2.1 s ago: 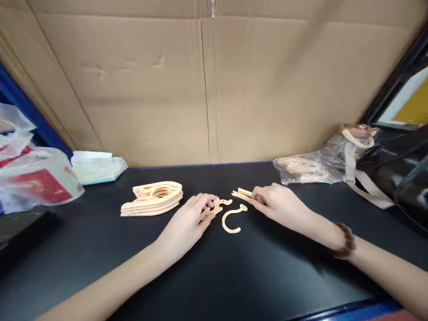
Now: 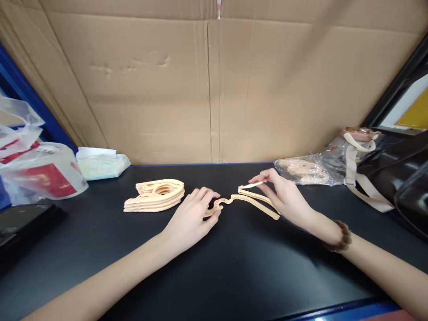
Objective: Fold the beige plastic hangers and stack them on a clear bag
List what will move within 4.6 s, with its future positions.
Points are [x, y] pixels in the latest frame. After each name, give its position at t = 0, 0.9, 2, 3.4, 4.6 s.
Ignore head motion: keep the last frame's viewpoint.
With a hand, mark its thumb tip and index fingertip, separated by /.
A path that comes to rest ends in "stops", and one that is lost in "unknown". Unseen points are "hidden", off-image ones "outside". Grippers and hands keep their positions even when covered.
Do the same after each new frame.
beige plastic hanger hook: [254, 184] [264, 170] [246, 187] [243, 210] [238, 215]
beige curved inner hanger arm: [257, 203] [261, 207] [230, 220] [210, 230] [202, 232]
beige notched outer hanger arm: [211, 211] [201, 212] stops
left hand: [216, 210]/[220, 201] [241, 204]/[241, 205] [231, 221]/[224, 238] [242, 237]/[227, 249] [228, 240]/[229, 228]
right hand: [260, 183]/[258, 184] [254, 185]/[258, 186] [243, 210]/[248, 207] [242, 229]/[243, 222] [231, 235]/[236, 230]

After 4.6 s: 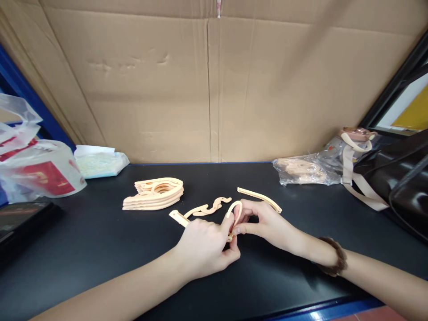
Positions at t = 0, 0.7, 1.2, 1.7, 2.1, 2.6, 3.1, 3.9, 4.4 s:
beige plastic hanger hook: [237, 213] [242, 199] [221, 187] [223, 187] [220, 182] [222, 183] [248, 206] [207, 173] [223, 185]
beige curved inner hanger arm: [201, 230] [202, 226] [206, 229] [200, 235] [202, 230] [203, 232] [215, 264] [197, 226] [202, 233]
beige curved inner hanger arm: [261, 196] [261, 196] [261, 196] [253, 195] [250, 202] [263, 193] [262, 193] [244, 191] [240, 211]
left hand: [227, 238]/[227, 226] [227, 223]/[229, 220] [225, 206]/[229, 206] [227, 215]/[230, 208] [228, 199]/[229, 203] [230, 201]/[232, 205] [250, 240]/[247, 245] [218, 189]/[216, 195] [233, 208]/[231, 211]
right hand: [230, 233]/[235, 227] [234, 215]/[240, 215] [252, 187]/[253, 189] [251, 193]/[253, 199] [256, 203]/[245, 205] [264, 192]/[243, 195] [271, 177]/[249, 190] [250, 195]/[244, 187] [241, 212]/[243, 215]

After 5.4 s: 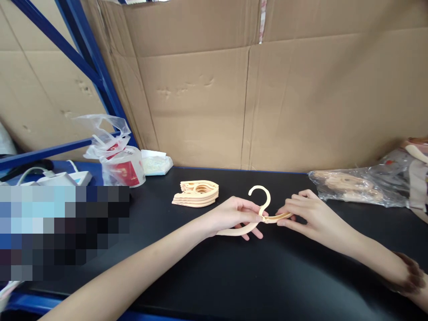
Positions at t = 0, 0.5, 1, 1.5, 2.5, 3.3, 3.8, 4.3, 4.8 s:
beige plastic hanger hook: [263, 197] [268, 202] [271, 206] [269, 203] [262, 184] [291, 183] [292, 185] [286, 191] [293, 186]
beige curved inner hanger arm: [239, 231] [242, 234] [249, 234] [250, 231] [243, 230] [268, 217] [272, 214] stops
beige curved inner hanger arm: [280, 217] [280, 221] [280, 224] [279, 224] [279, 213] [297, 202] [300, 203] [331, 215] [325, 214]
beige notched outer hanger arm: [242, 209] [242, 209] [242, 209] [242, 209] [242, 209] [242, 209] [251, 210] [242, 211] [254, 212]
left hand: [268, 220]/[274, 220] [267, 227]/[274, 226] [270, 230]/[273, 233] [269, 225]/[271, 231] [267, 216]/[266, 211] [251, 203]/[255, 199] [247, 211]/[251, 214] [254, 215]/[245, 220] [265, 226]/[248, 219]
right hand: [278, 221]/[278, 221] [279, 227]/[279, 224] [277, 230]/[278, 229] [277, 228]/[280, 230] [278, 210]/[287, 221] [283, 200]/[294, 211] [287, 200]/[301, 210] [277, 219]/[273, 212] [278, 218]/[276, 219]

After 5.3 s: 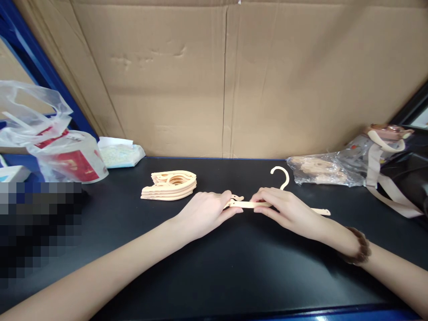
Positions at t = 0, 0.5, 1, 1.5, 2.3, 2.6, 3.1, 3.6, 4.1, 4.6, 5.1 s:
beige plastic hanger hook: [283, 175] [282, 174] [282, 174] [276, 177] [269, 183] [271, 181] [261, 183] [252, 184] [243, 186] [230, 184] [201, 190]
beige curved inner hanger arm: [251, 205] [251, 207] [251, 209] [251, 211] [249, 212] [249, 212] [251, 220] [254, 221] [237, 217] hidden hidden
beige curved inner hanger arm: [310, 209] [309, 209] [308, 208] [310, 210] [313, 212] [320, 216] [324, 217] [323, 214] [272, 204] [259, 198] [247, 204]
beige notched outer hanger arm: [235, 197] [235, 197] [235, 197] [235, 197] [235, 197] [235, 197] [235, 197] [235, 194] [269, 178] [285, 182] [271, 192]
left hand: [239, 209]/[223, 211] [240, 214]/[228, 210] [239, 215]/[224, 214] [237, 215]/[222, 218] [235, 220]/[238, 205] [235, 218]/[235, 208] [236, 227]/[230, 228] [231, 229]/[238, 226] [221, 224]/[213, 229] [246, 228]/[249, 207] [240, 212]/[247, 199]
right hand: [256, 208]/[254, 207] [255, 211]/[254, 212] [255, 211]/[255, 214] [255, 212]/[253, 215] [256, 213]/[249, 216] [255, 214]/[248, 215] [254, 213]/[240, 206] [257, 204]/[247, 202] [283, 173]/[282, 162] [292, 173]/[286, 169] [263, 192]/[253, 189]

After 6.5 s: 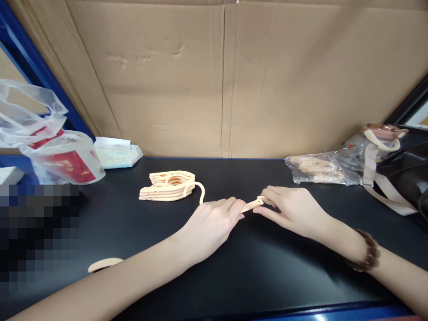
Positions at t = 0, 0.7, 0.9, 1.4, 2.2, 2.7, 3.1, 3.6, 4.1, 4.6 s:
beige plastic hanger hook: [198, 188] [196, 184] [196, 184] [198, 185] [201, 186] [224, 184] [232, 185] [234, 186] [246, 184] [257, 181]
beige curved inner hanger arm: [249, 206] [249, 204] [250, 204] [250, 208] [250, 211] [253, 200] [256, 199] [256, 203] [264, 199] [271, 194]
beige notched outer hanger arm: [115, 262] [113, 263] [113, 263] [114, 262] [118, 258] [163, 230] [163, 222] [165, 216] [184, 213] [197, 206]
beige notched outer hanger arm: [265, 200] [262, 198] [262, 198] [261, 203] hidden hidden [279, 188] [258, 189] [278, 191] hidden
left hand: [241, 214]/[243, 213] [235, 211]/[238, 212] [234, 211]/[238, 211] [236, 213]/[236, 216] [238, 215]/[242, 213] [230, 213]/[246, 203] [220, 214]/[246, 206] [226, 216]/[246, 207] [231, 218]/[250, 207] [223, 209]/[212, 209]
right hand: [255, 208]/[269, 208] [254, 205]/[270, 205] [255, 205]/[272, 206] [255, 209]/[271, 209] [256, 210]/[260, 215] [267, 193]/[268, 196] [269, 192]/[273, 190] [266, 198]/[261, 184] [288, 189]/[279, 193] [275, 197]/[275, 196]

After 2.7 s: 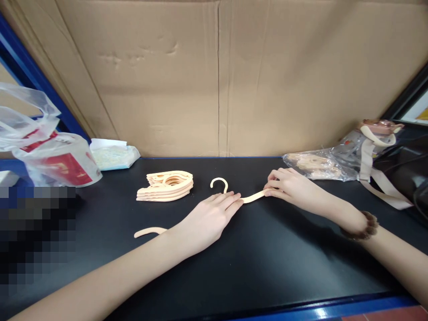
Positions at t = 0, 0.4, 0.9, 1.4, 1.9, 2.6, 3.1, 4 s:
beige plastic hanger hook: [221, 183] [229, 184] [231, 185] [243, 182] [254, 179] [255, 180] [250, 180] [236, 198]
beige curved inner hanger arm: [251, 198] [253, 197] [254, 201] [261, 197] [269, 192] [271, 193] [264, 190] [249, 194]
beige notched outer hanger arm: [160, 231] [160, 223] [162, 217] [181, 213] [194, 206] [218, 192] [223, 196] [232, 204]
beige notched outer hanger arm: hidden [276, 186] [255, 187] [275, 188] hidden hidden [276, 182] [237, 193]
left hand: [227, 212]/[243, 202] [218, 213]/[243, 204] [224, 215]/[244, 206] [229, 217]/[248, 206] [221, 208]/[210, 208] [234, 217]/[223, 204] [223, 210]/[236, 208] [222, 210]/[240, 202]
right hand: [265, 191]/[265, 193] [266, 190]/[271, 187] [263, 196]/[259, 182] [285, 187]/[277, 191] [272, 194]/[272, 194] [270, 194]/[274, 192] [268, 194]/[268, 190] [263, 210]/[243, 195]

